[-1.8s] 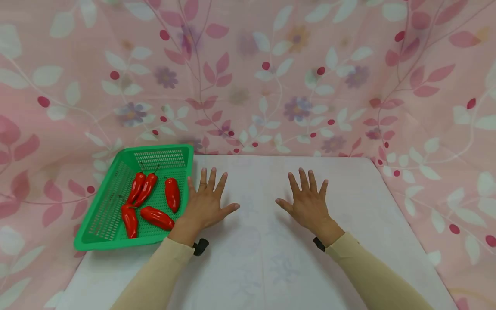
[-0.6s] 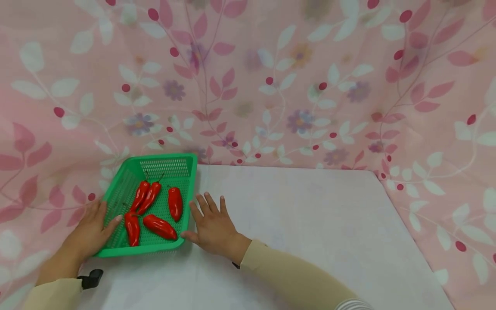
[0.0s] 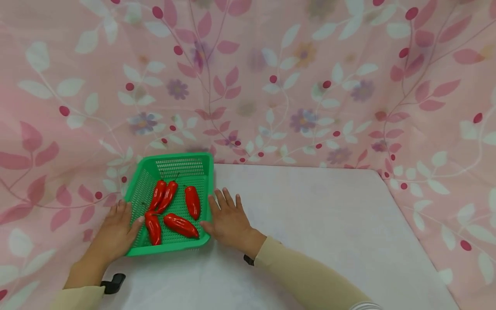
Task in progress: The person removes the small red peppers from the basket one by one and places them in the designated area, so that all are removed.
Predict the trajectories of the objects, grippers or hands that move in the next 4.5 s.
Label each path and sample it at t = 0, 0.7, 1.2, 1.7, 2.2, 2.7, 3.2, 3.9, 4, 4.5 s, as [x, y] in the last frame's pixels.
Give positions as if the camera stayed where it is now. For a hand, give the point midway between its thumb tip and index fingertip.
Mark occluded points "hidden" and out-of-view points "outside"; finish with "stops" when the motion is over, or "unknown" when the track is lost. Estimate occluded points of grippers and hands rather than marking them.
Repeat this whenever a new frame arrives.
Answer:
green plastic basket: [169, 205] [224, 206] [239, 205] stops
red pepper: [181, 226] [230, 230] [246, 227] [245, 227] [245, 227] [245, 227] [245, 228] [235, 208] [235, 204] [235, 186]
red pepper: [153, 227] [204, 229] [221, 228] stops
red pepper: [192, 201] [240, 206] [253, 205] [251, 201] stops
left hand: [133, 212] [188, 213] [204, 207] [202, 198] [203, 198] unknown
right hand: [203, 211] [256, 210] [275, 210] [271, 206] [233, 204] [228, 219] [231, 226] [227, 202] [226, 198] [230, 178]

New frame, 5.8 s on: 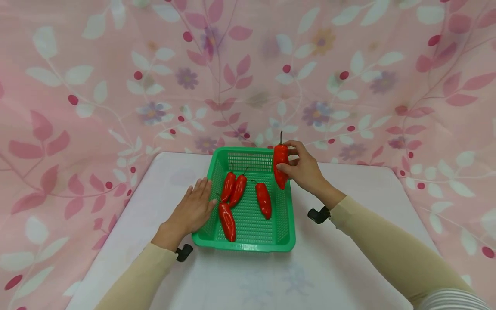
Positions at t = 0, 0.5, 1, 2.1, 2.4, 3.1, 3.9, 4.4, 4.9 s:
red pepper: [281, 165] [305, 168] [307, 180] [302, 186] stops
right hand: [280, 155] [304, 157] [307, 170] [300, 178] [300, 179] [300, 180] [304, 181] [307, 178] [297, 166]

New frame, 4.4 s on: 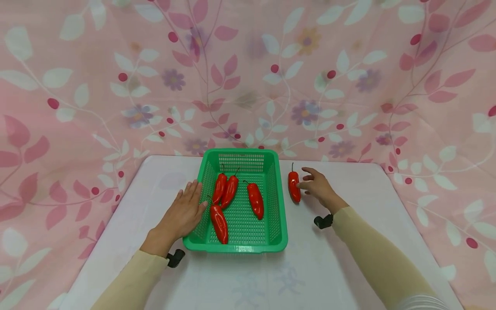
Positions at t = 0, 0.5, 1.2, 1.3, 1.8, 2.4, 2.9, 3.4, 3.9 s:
red pepper: [219, 223] [219, 223] [219, 223] [219, 223] [219, 223] [218, 224] [215, 211] [218, 196] [223, 186]
right hand: [298, 177] [288, 165] [222, 187] [217, 193] [211, 213] [209, 218] [210, 201] [215, 187] [220, 178]

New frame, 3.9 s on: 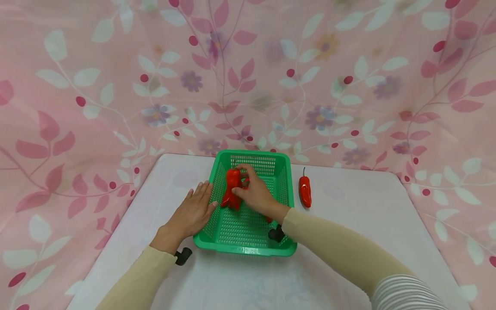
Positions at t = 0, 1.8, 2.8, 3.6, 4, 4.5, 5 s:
red pepper: [234, 187] [287, 169] [313, 179] [319, 187] [319, 190] stops
right hand: [232, 179] [287, 158] [313, 168] [320, 178] [320, 181] stops

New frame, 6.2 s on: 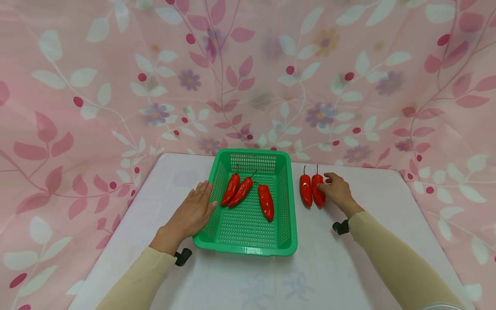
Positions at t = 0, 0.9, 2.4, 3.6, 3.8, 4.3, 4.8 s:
red pepper: [266, 202] [266, 202] [266, 202] [256, 203] [253, 199] [248, 196] [246, 191]
right hand: [321, 181] [294, 160] [256, 181] [251, 195] [248, 191] [244, 188] [244, 184]

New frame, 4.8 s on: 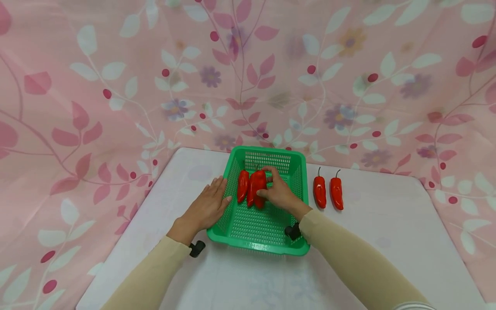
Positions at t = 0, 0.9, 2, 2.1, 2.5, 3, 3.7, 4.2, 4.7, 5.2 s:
red pepper: [260, 189] [264, 182] [278, 170] [279, 170] [290, 169] [306, 169] [335, 174] [351, 180] [357, 188] [355, 192]
right hand: [258, 181] [262, 173] [277, 161] [278, 161] [289, 160] [307, 160] [336, 163] [352, 170] [359, 179] [357, 182]

